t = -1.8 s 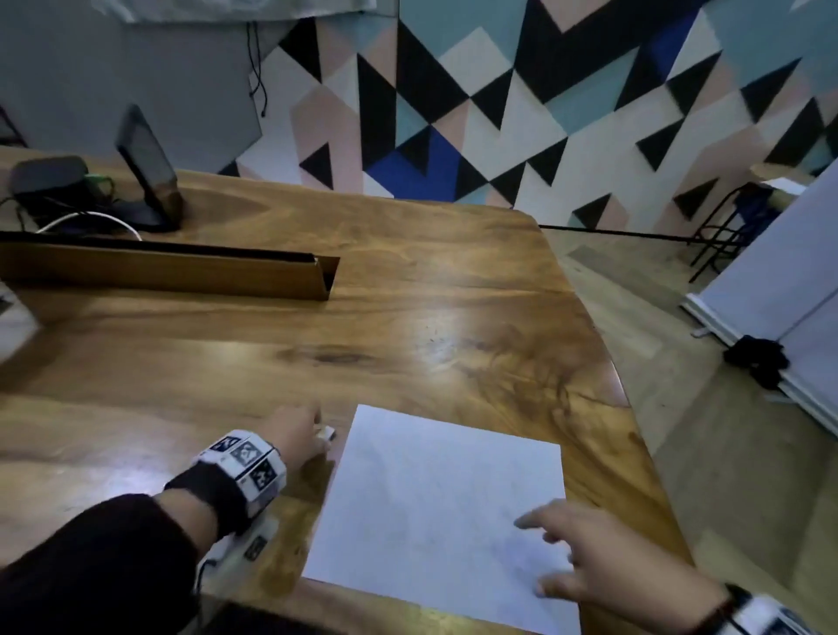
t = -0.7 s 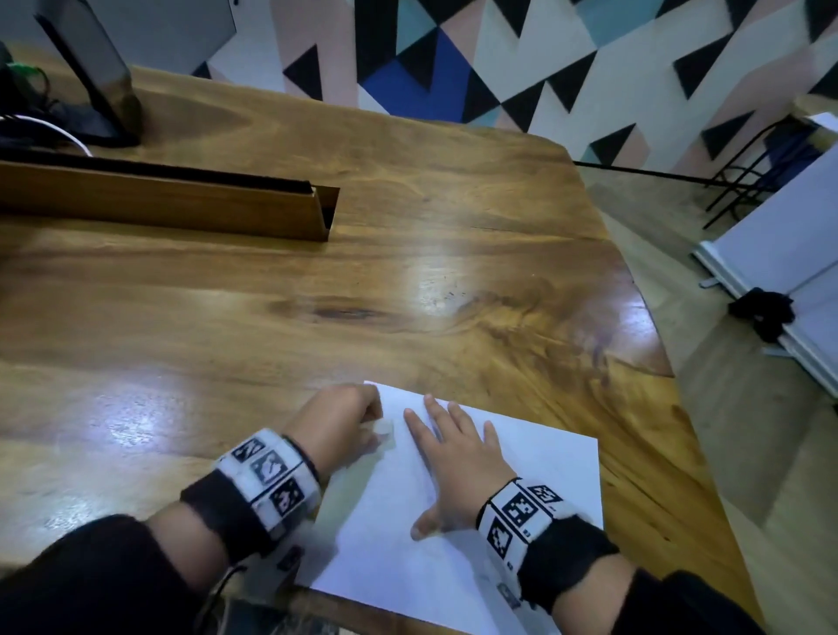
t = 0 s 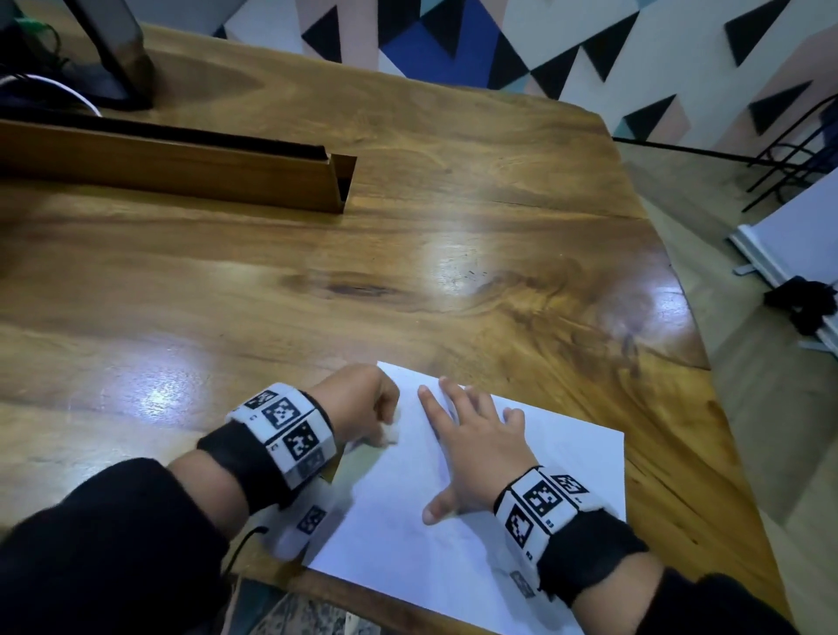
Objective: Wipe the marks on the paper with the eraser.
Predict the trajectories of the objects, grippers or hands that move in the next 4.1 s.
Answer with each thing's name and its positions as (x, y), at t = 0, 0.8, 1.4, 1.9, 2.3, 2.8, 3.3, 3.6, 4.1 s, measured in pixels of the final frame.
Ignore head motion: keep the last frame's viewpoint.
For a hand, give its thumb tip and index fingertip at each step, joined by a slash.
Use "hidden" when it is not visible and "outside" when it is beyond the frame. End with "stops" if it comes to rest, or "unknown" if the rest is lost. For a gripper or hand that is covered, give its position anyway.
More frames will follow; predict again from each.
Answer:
small white eraser: (389, 433) (382, 429) (382, 408) (385, 411) (390, 424) (383, 475) (386, 430) (379, 454) (358, 507)
left hand: (390, 432)/(391, 421) (382, 433)/(383, 416) (386, 407)/(389, 387) (392, 411)/(383, 403) (397, 419)/(387, 415) (392, 467)/(386, 458) (393, 423)/(384, 419) (386, 448)/(377, 445) (371, 499)/(361, 495)
right hand: (423, 514)/(422, 383) (422, 516)/(420, 383) (409, 515)/(413, 389) (404, 514)/(403, 390) (404, 514)/(403, 390) (403, 515)/(404, 391) stops

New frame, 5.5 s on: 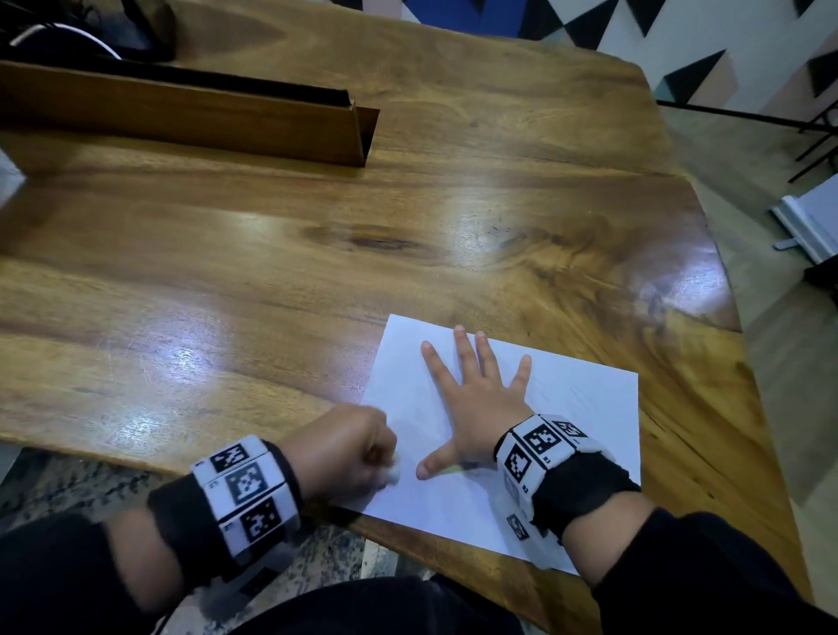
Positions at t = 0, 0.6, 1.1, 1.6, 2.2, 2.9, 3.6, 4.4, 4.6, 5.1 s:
small white eraser: (390, 474) (401, 442) (397, 488) (401, 465) (424, 375) (427, 344) (414, 390) (428, 381) (438, 366) (423, 384)
left hand: (399, 469)/(386, 464) (413, 434)/(402, 430) (407, 484)/(398, 476) (416, 461)/(407, 449) (424, 367)/(426, 359) (426, 346)/(424, 339) (417, 392)/(413, 384) (426, 373)/(430, 367) (438, 364)/(435, 358) (422, 386)/(418, 380)
right hand: (416, 480)/(429, 343) (416, 483)/(426, 346) (418, 482)/(428, 345) (425, 474)/(446, 336) (425, 451)/(446, 333) (426, 453)/(449, 333) (428, 454)/(463, 332) stops

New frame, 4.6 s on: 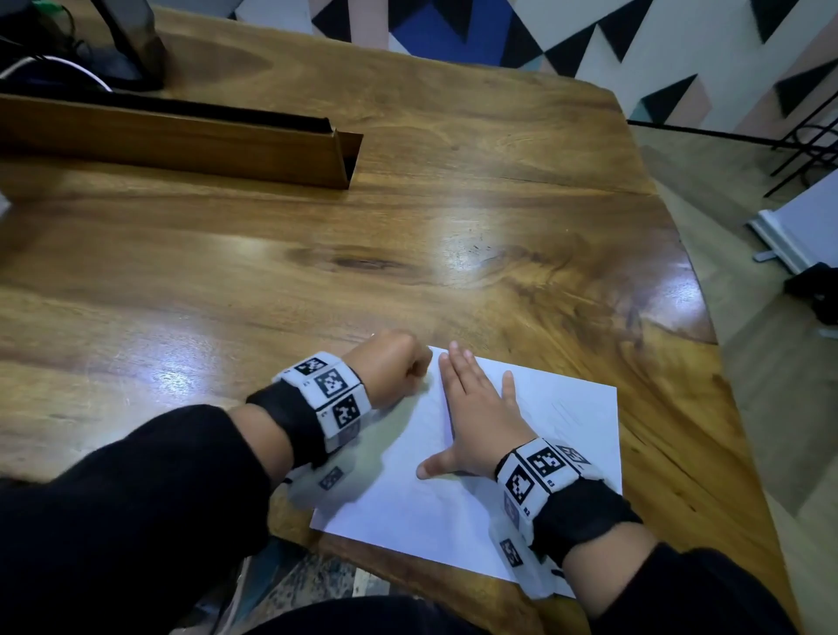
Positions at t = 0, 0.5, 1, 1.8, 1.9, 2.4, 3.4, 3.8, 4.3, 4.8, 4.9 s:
small white eraser: (420, 384) (405, 403) (399, 425) (385, 471) (383, 473) (404, 453) (407, 422) (387, 417) (424, 354) (406, 397) (415, 371)
white sheet of paper: (475, 458) (474, 459) (475, 458) (476, 458) (476, 459) (475, 459) (473, 458) (462, 457) (453, 459) stops
left hand: (419, 381)/(417, 376) (404, 404)/(400, 399) (397, 420)/(392, 416) (388, 463)/(381, 459) (384, 465)/(383, 459) (405, 444)/(401, 446) (415, 426)/(411, 414) (395, 410)/(390, 407) (427, 352)/(421, 346) (407, 389)/(409, 383) (419, 370)/(415, 364)
right hand: (413, 473)/(445, 350) (413, 474)/(445, 350) (414, 475)/(446, 352) (413, 475)/(447, 351) (412, 477)/(446, 351) (413, 474)/(447, 350) (415, 474)/(445, 351) (448, 463)/(468, 349) (433, 465)/(443, 351) stops

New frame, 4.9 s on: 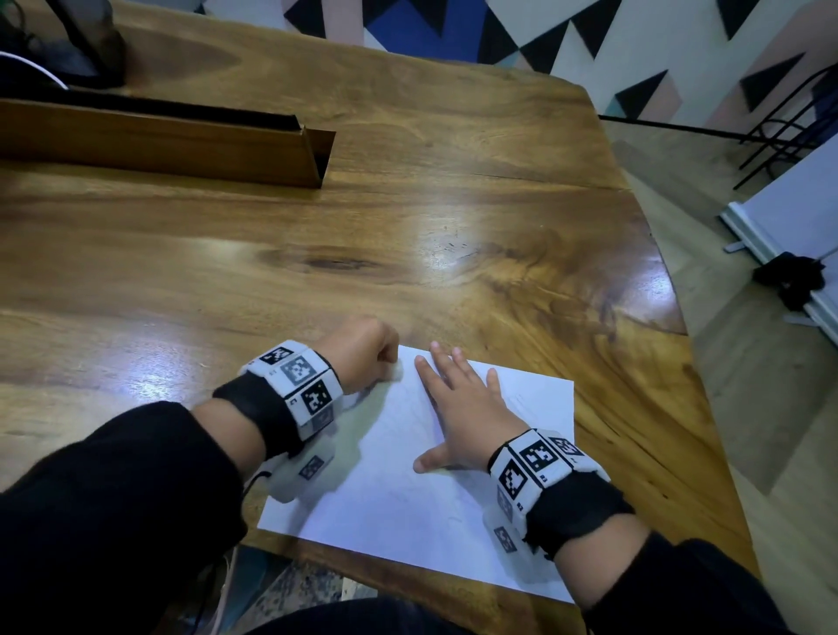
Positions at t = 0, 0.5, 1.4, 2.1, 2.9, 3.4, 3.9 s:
small white eraser: (392, 372) (397, 369) (405, 355) (404, 393) (413, 361) (395, 417) (389, 442)
left hand: (395, 370)/(391, 364) (402, 367)/(396, 359) (411, 355)/(402, 348) (409, 387)/(409, 378) (416, 355)/(408, 351) (402, 412)/(394, 405) (394, 430)/(391, 425)

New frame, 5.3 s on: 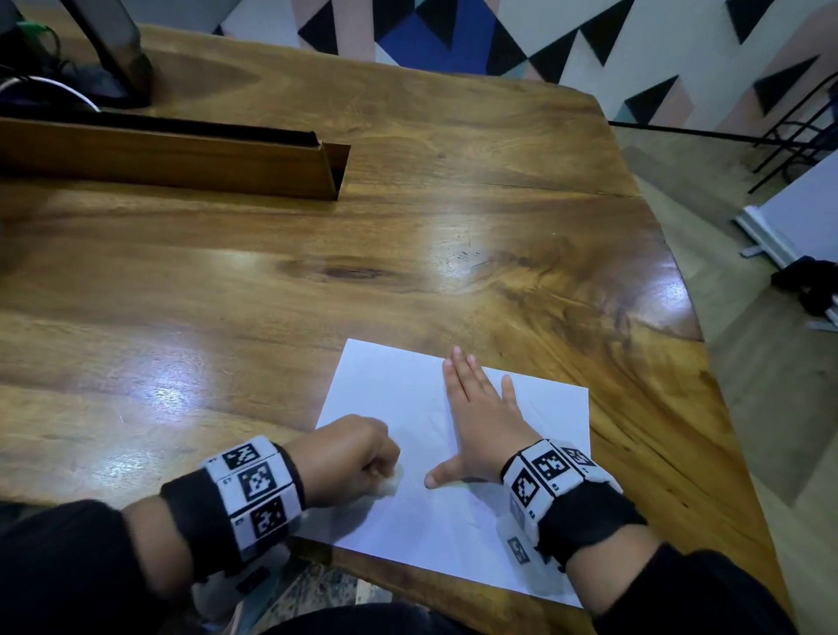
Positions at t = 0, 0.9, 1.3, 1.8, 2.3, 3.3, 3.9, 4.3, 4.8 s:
small white eraser: (389, 484) (401, 461) (403, 448) (398, 452) (397, 507) (391, 426) (427, 386) (424, 400) (418, 412)
white sheet of paper: (445, 465) (448, 464) (447, 465) (447, 464) (447, 463) (437, 464) (426, 462) stops
left hand: (394, 479)/(387, 473) (405, 454)/(401, 450) (405, 444)/(399, 443) (400, 446)/(390, 446) (399, 501)/(395, 498) (392, 415)/(391, 413) (430, 382)/(423, 381) (421, 392)/(419, 389) (416, 408)/(412, 408)
right hand: (421, 485)/(449, 356) (421, 485)/(448, 357) (421, 484)/(449, 356) (421, 485)/(449, 356) (422, 483)/(449, 356) (441, 494)/(467, 367) (436, 497)/(448, 371) stops

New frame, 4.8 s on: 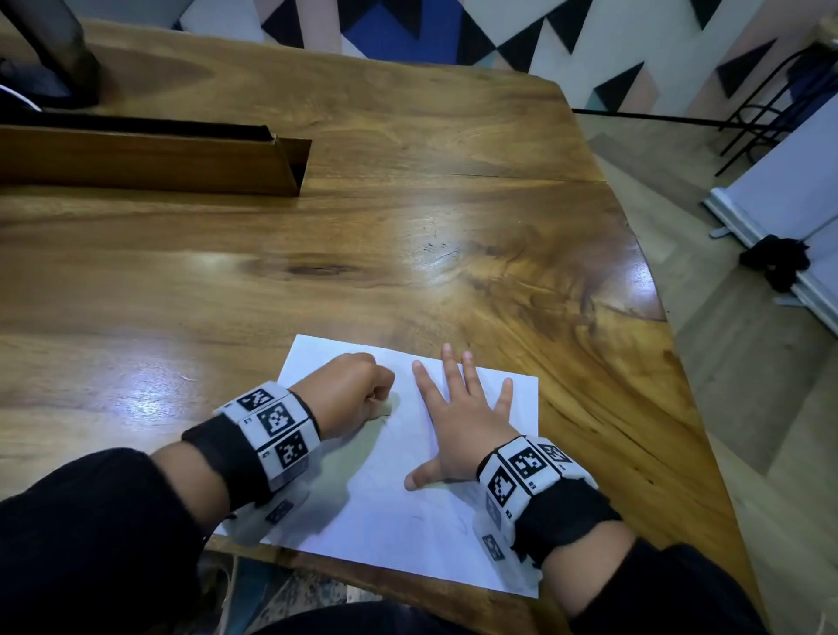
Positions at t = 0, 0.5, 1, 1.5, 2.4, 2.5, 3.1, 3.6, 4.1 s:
small white eraser: (385, 407) (399, 418) (399, 372) (398, 386) (365, 458) (373, 429) (402, 370) (393, 419) (379, 474)
left hand: (383, 404)/(378, 404) (400, 407)/(402, 403) (398, 373)/(393, 367) (397, 380)/(388, 383) (364, 452)/(357, 453) (372, 423)/(373, 423) (398, 369)/(398, 358) (395, 412)/(389, 416) (378, 455)/(368, 467)

